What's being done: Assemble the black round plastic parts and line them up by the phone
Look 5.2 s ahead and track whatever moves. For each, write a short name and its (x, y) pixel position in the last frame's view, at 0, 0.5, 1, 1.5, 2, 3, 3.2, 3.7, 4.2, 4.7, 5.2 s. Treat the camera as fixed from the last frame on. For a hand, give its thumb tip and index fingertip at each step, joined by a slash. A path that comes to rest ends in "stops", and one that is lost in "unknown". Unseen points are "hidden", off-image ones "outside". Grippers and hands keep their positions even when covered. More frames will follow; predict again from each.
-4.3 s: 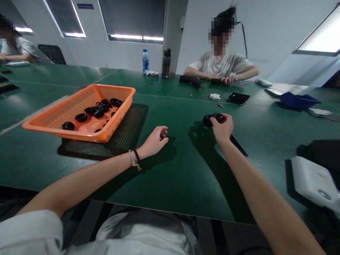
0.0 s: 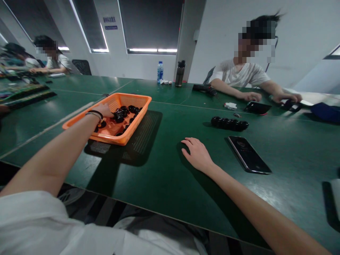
black round plastic half: hidden hidden (174, 133) (168, 148) (167, 147) (167, 147) (168, 147) (168, 147) (169, 147) (173, 142) (177, 144)
black round plastic half: hidden hidden hidden hidden hidden (173, 105) (186, 143) (183, 147) (184, 147) (189, 144) (185, 146)
right hand: (183, 148)/(181, 142) (183, 148)/(181, 142) (184, 148)/(181, 142) (184, 148)/(182, 142) (183, 148)/(181, 142) (188, 146)/(183, 141) (195, 143)/(187, 139) (195, 144)/(189, 139) (181, 153)/(179, 144) (183, 149)/(187, 141) (178, 151)/(181, 141)

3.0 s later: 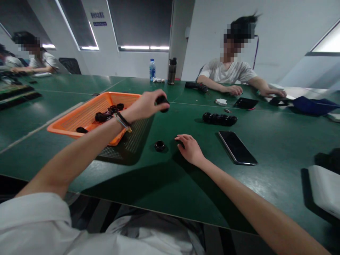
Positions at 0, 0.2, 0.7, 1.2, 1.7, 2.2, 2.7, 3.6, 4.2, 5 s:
black round plastic half: (159, 146) (160, 146) (160, 145) (161, 145) (164, 140) (169, 141) (168, 142) stops
black round plastic half: (162, 103) (177, 140) (174, 144) (176, 144) (180, 141) (176, 143) stops
left hand: (166, 107)/(163, 102) (182, 146)/(180, 139) (177, 153)/(179, 136) (165, 149)/(165, 142) (168, 141)/(166, 136) (170, 146)/(171, 137) (170, 148)/(172, 137) (170, 150)/(172, 139) stops
right hand: (180, 143)/(175, 139) (186, 140)/(179, 137) (186, 140)/(180, 136) (173, 151)/(171, 141) (175, 146)/(178, 138) (169, 149)/(172, 138) (173, 150)/(174, 140) stops

